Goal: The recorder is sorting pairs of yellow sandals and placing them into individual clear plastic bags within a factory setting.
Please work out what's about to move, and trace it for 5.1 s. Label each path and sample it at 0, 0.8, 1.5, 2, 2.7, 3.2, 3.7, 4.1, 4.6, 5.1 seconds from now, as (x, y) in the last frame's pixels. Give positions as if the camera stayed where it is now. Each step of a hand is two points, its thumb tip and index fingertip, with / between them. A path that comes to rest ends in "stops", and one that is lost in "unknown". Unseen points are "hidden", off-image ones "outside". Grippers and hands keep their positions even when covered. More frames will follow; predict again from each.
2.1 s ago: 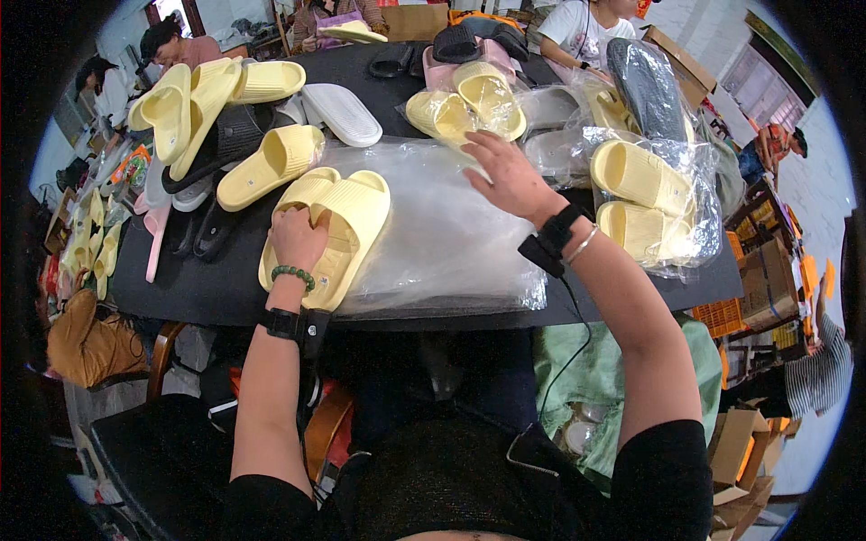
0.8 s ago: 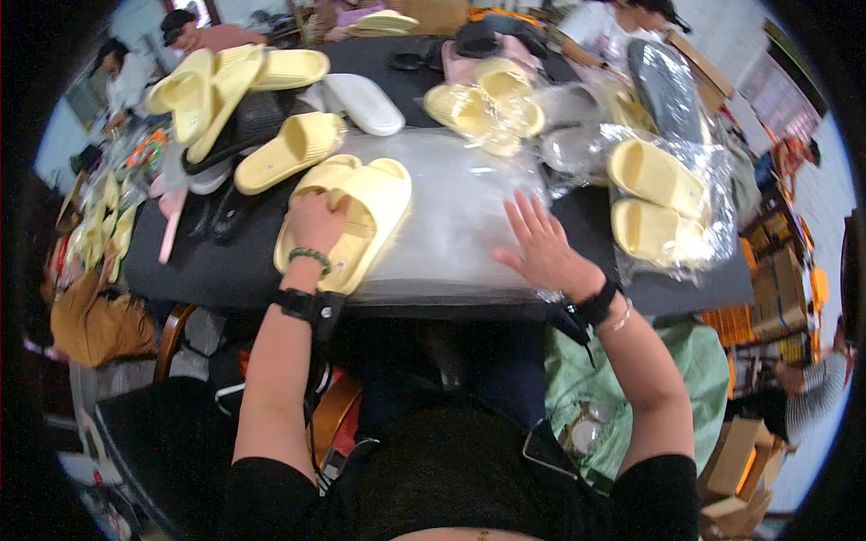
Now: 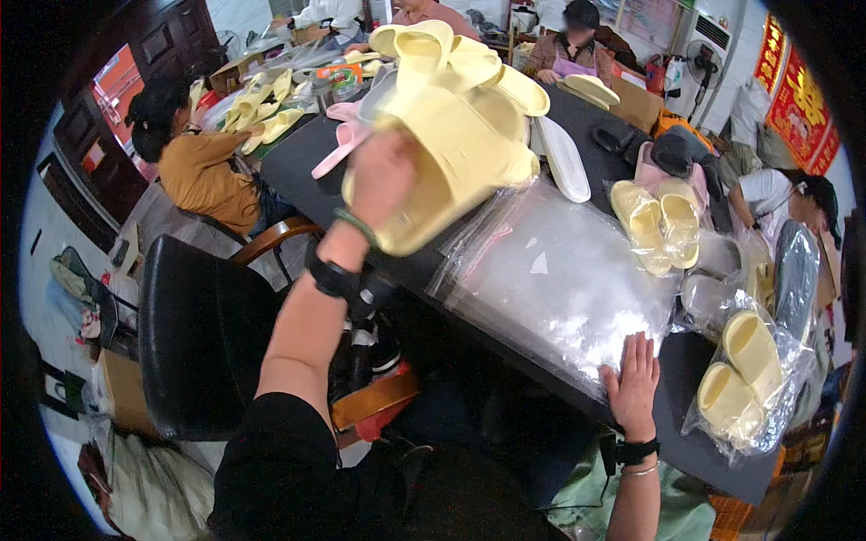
pair of yellow sandals: (436, 160) (288, 124) (343, 131) stops
pair of yellow sandals: (656, 226) (656, 226) (656, 226) (656, 226) (753, 203) (557, 254) stops
clear plastic bag: (655, 231) (655, 231) (655, 231) (655, 231) (759, 206) (549, 256) stops
bagged pair of white sandals: (712, 280) (712, 280) (712, 280) (712, 280) (712, 280) (712, 280) (716, 257) (711, 249) stops
left hand: (406, 147)/(410, 143) (362, 130)/(340, 127) (576, 345)/(587, 309) stops
right hand: (606, 369)/(635, 336) (603, 369)/(632, 341) (612, 366)/(631, 339) (690, 248)/(702, 216) (796, 189)/(790, 176) (662, 328)/(659, 337) (676, 284)/(680, 269) (648, 272)/(651, 264) (672, 284)/(682, 292) (663, 261)/(658, 265)

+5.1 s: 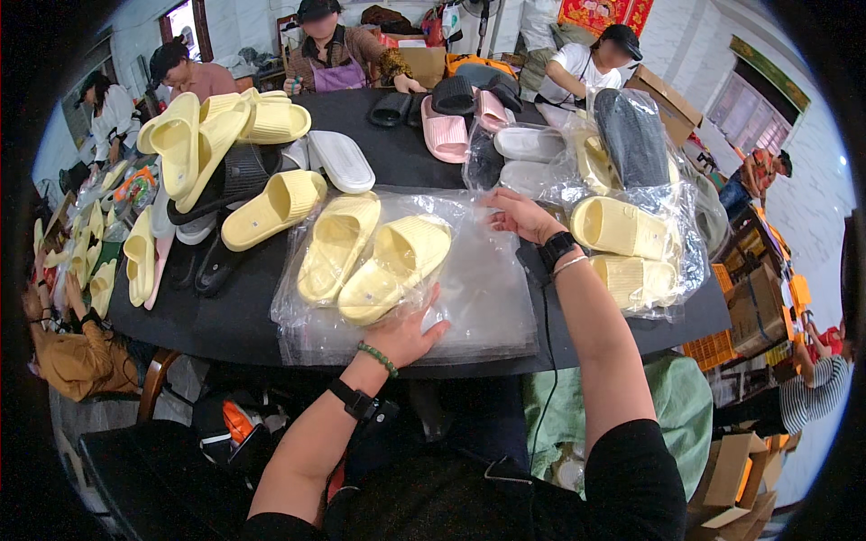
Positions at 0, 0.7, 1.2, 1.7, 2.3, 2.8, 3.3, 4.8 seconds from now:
pair of yellow sandals: (368, 257) (368, 257) (368, 257) (368, 257) (368, 257) (368, 257) (368, 257) (435, 253)
clear plastic bag: (364, 261) (364, 261) (364, 261) (364, 261) (364, 261) (364, 261) (364, 261) (427, 253)
right hand: (486, 199)/(484, 204) (491, 207)/(489, 196) (498, 204)/(503, 182) (480, 226)/(490, 202) (470, 302)/(485, 253) unknown

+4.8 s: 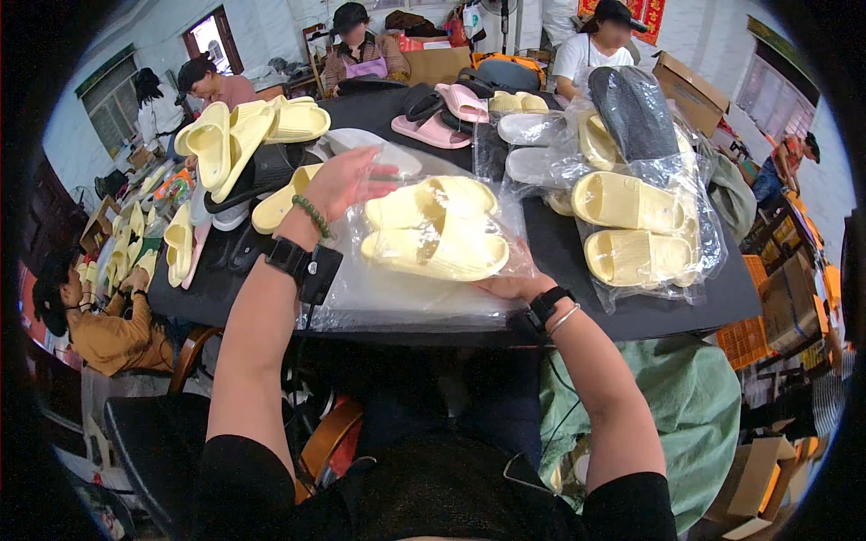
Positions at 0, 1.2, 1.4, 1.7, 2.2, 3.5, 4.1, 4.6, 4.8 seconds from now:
left hand: (367, 150)/(379, 151) (359, 241)/(366, 242) (365, 238)/(371, 239) (348, 229)/(357, 231) (364, 246)/(362, 241) (353, 201)/(346, 209) (354, 167)/(357, 221) (350, 162)/(357, 168) (319, 164)/(337, 179)

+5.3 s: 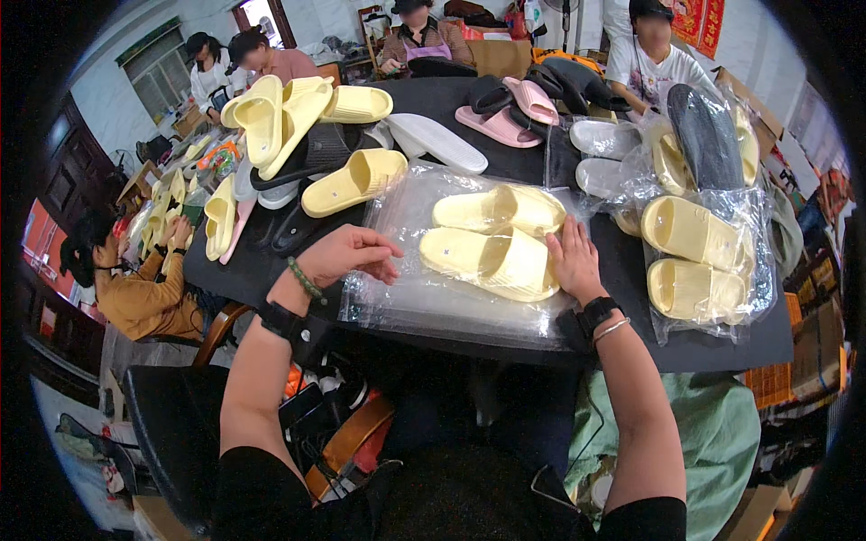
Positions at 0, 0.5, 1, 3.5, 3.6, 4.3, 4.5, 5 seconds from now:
pair of yellow sandals: (495, 241) (495, 241) (505, 239) (433, 236) (431, 235) (432, 236) (432, 235) (487, 241)
clear plastic bag: (476, 237) (481, 234) (500, 236) (494, 247) (496, 246) (484, 251) stops
left hand: (388, 254)/(399, 255) (429, 241)/(454, 219) (496, 244)/(511, 222) (426, 236)/(426, 230) (425, 237)/(425, 231) (428, 234)/(429, 226) (429, 233)/(424, 230) (494, 239)/(487, 237)
right hand: (548, 237)/(570, 217) (547, 240)/(570, 221) (549, 240)/(576, 222) (543, 217)/(563, 189) (552, 221)/(577, 195) (542, 309)/(561, 264) (541, 312)/(564, 272) (539, 311)/(562, 271)

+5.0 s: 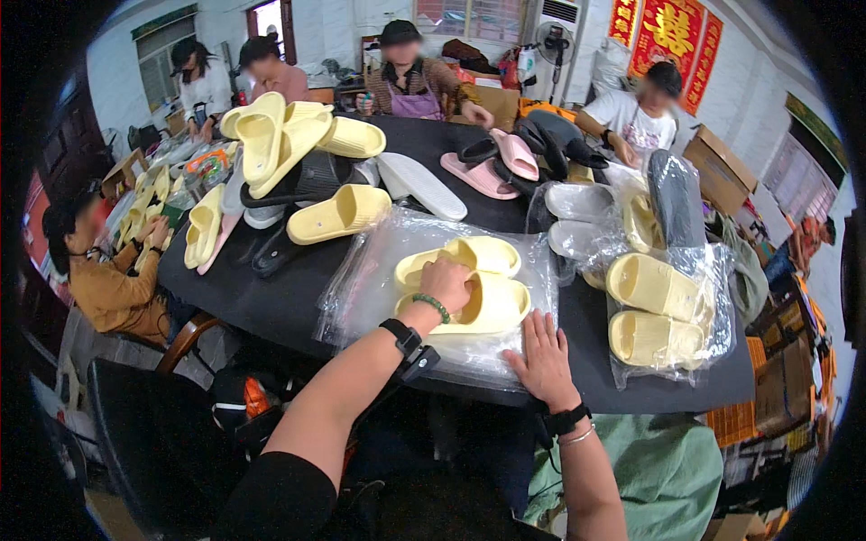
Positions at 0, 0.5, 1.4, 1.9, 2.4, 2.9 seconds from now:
pair of yellow sandals: (464, 284) (399, 272) (380, 272) (445, 135) (441, 137) (444, 183)
left hand: (470, 283)/(464, 281) (402, 269)/(396, 268) (377, 331)/(365, 296) (414, 106)/(406, 107) (438, 177)/(425, 154) (429, 223)/(427, 201)

